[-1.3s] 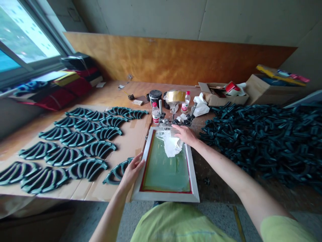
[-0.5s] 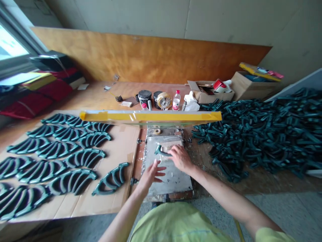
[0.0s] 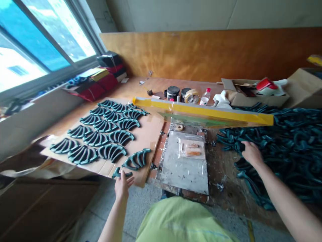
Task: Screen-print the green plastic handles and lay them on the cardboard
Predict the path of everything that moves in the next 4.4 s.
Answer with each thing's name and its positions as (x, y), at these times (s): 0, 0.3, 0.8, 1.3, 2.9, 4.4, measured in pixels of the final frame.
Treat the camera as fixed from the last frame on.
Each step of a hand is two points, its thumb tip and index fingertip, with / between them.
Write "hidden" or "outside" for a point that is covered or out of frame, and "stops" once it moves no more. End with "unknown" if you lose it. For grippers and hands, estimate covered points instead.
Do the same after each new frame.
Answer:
aluminium screen-printing frame: (194, 117) (194, 117) (194, 117) (194, 117) (182, 153) (180, 163)
small squeegee: hidden hidden hidden hidden (194, 121) (190, 127)
bunch of green plastic handles: (137, 159) (137, 159) (138, 159) (136, 148) (152, 118) (152, 118)
green plastic handle: (122, 174) (122, 169) (123, 169) (119, 155) (142, 118) (142, 118)
green plastic handle: (241, 147) (240, 148) (213, 145) (189, 149) hidden hidden
left hand: (125, 170)/(129, 172) (127, 167)/(130, 173) (147, 158)/(138, 161) (143, 152)/(137, 152) (156, 131)/(161, 135) (158, 144)/(159, 140)
right hand: (245, 149)/(241, 141) (241, 149)/(239, 146) (211, 147)/(217, 149) (194, 151)/(188, 149) (211, 139)/(208, 135) (193, 129)/(192, 119)

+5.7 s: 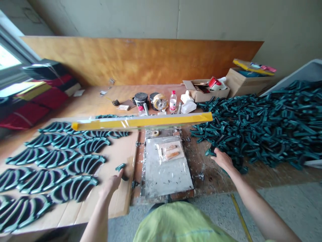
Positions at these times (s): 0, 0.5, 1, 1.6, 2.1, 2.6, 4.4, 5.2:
aluminium screen-printing frame: (146, 124) (156, 121) (163, 167) (163, 165) (163, 165) (159, 125) (161, 159) (163, 164)
small squeegee: hidden hidden (163, 129) (171, 147) (167, 141) hidden (164, 124) (171, 147)
green plastic handle: (210, 153) (166, 152) hidden hidden hidden (113, 177) stops
right hand: (210, 156)/(211, 153) (170, 153)/(166, 152) (174, 133)/(171, 124) (174, 150)/(171, 152) (167, 145)/(162, 142) (179, 139)/(180, 135) (183, 141)/(178, 139) (173, 149)/(170, 152)

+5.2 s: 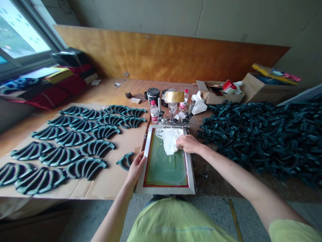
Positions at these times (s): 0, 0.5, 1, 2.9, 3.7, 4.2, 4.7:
aluminium screen-printing frame: (167, 160) (167, 160) (169, 127) hidden (168, 160) (167, 160) (170, 127)
small squeegee: (179, 143) (176, 138) (176, 118) (176, 118) (180, 146) (176, 140) (175, 117)
left hand: (146, 156)/(144, 153) (146, 156)/(144, 152) (132, 120)/(140, 122) unknown
right hand: (180, 146)/(178, 148) (175, 142)/(171, 138) (187, 137)/(187, 136) unknown

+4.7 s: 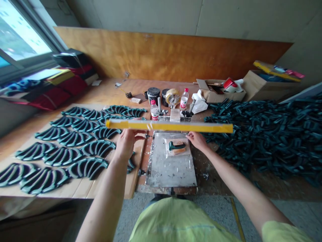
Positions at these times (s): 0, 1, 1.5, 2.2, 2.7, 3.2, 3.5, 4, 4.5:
aluminium screen-printing frame: (170, 126) (167, 114) (167, 114) (167, 160) (167, 160) (166, 160) (167, 155) (172, 116) (172, 116)
small squeegee: (175, 116) (175, 116) (175, 116) (175, 116) (178, 145) (176, 138) (177, 115) stops
green plastic handle: (176, 146) hidden hidden (113, 176) stops
green plastic handle: hidden (243, 180) (177, 148) hidden hidden hidden hidden (177, 146) (174, 146)
right hand: (187, 136)/(188, 135) (252, 190)/(245, 190) (183, 150)/(178, 148) (180, 129)/(179, 120) (181, 147)/(177, 150) (176, 142)/(172, 139) (184, 120)/(184, 112) (183, 148)/(181, 145) (178, 147)/(178, 146)

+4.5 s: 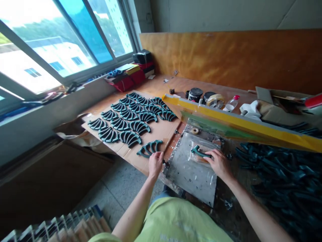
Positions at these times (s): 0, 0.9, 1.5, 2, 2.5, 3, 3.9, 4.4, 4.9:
aluminium screen-printing frame: (219, 124) (219, 124) (219, 124) (219, 124) (219, 124) (219, 124) (205, 131) (189, 164) (190, 163)
small squeegee: (216, 122) (216, 122) (216, 122) (216, 122) (216, 122) (216, 122) (216, 122) (210, 134) (205, 155)
green plastic handle: (158, 145) (158, 145) (159, 145) (167, 136) (169, 131) (170, 128) stops
green plastic handle: (153, 147) (153, 147) (154, 146) (163, 135) (164, 130) (166, 126) stops
green plastic handle: (147, 149) (147, 149) (148, 148) (158, 133) (160, 129) stops
green plastic handle: (142, 153) (142, 153) (145, 152) (154, 132) (156, 128) stops
green plastic handle: (200, 153) (137, 159) (137, 157) (148, 135) (154, 126) (153, 127) stops
green plastic handle: hidden hidden hidden (245, 166) (253, 172) (224, 156) (199, 152) hidden hidden
left hand: (163, 153)/(164, 155) (140, 156)/(143, 163) (159, 147)/(149, 149) (164, 141)/(158, 138) (166, 133)/(162, 129) (167, 131)/(162, 127) (170, 114)/(175, 122) (172, 152)/(170, 144) (171, 152)/(170, 146)
right hand: (205, 155)/(204, 155) (213, 167)/(210, 165) (244, 173)/(239, 169) (246, 164)/(244, 163) (252, 172)/(256, 173) (222, 155)/(221, 155) (198, 156)/(200, 147) (210, 140)/(209, 133) (207, 159)/(202, 159)

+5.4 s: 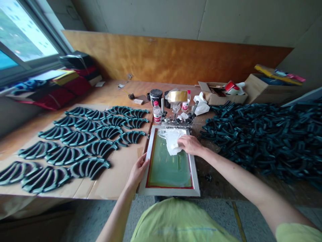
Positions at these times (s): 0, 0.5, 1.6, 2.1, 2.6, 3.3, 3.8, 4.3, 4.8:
aluminium screen-printing frame: (170, 161) (173, 135) (156, 113) (165, 121) (167, 138) (169, 161) (169, 159) (172, 114) (172, 114)
small squeegee: (180, 141) (177, 118) hidden hidden (176, 127) (176, 146) (177, 123) hidden hidden
green plastic handle: hidden (178, 148) hidden (132, 167) stops
green plastic handle: hidden hidden (219, 149) (175, 147) hidden hidden hidden (176, 146) (120, 172)
left hand: (150, 159)/(147, 154) (131, 124)/(143, 127) unknown
right hand: (179, 146)/(176, 144) (190, 136)/(190, 133) (215, 153)/(213, 151) (179, 151)/(175, 149) (180, 131)/(178, 123) (181, 147)/(176, 148) (185, 124)/(184, 115) (180, 151)/(180, 149) (207, 148)/(206, 143)

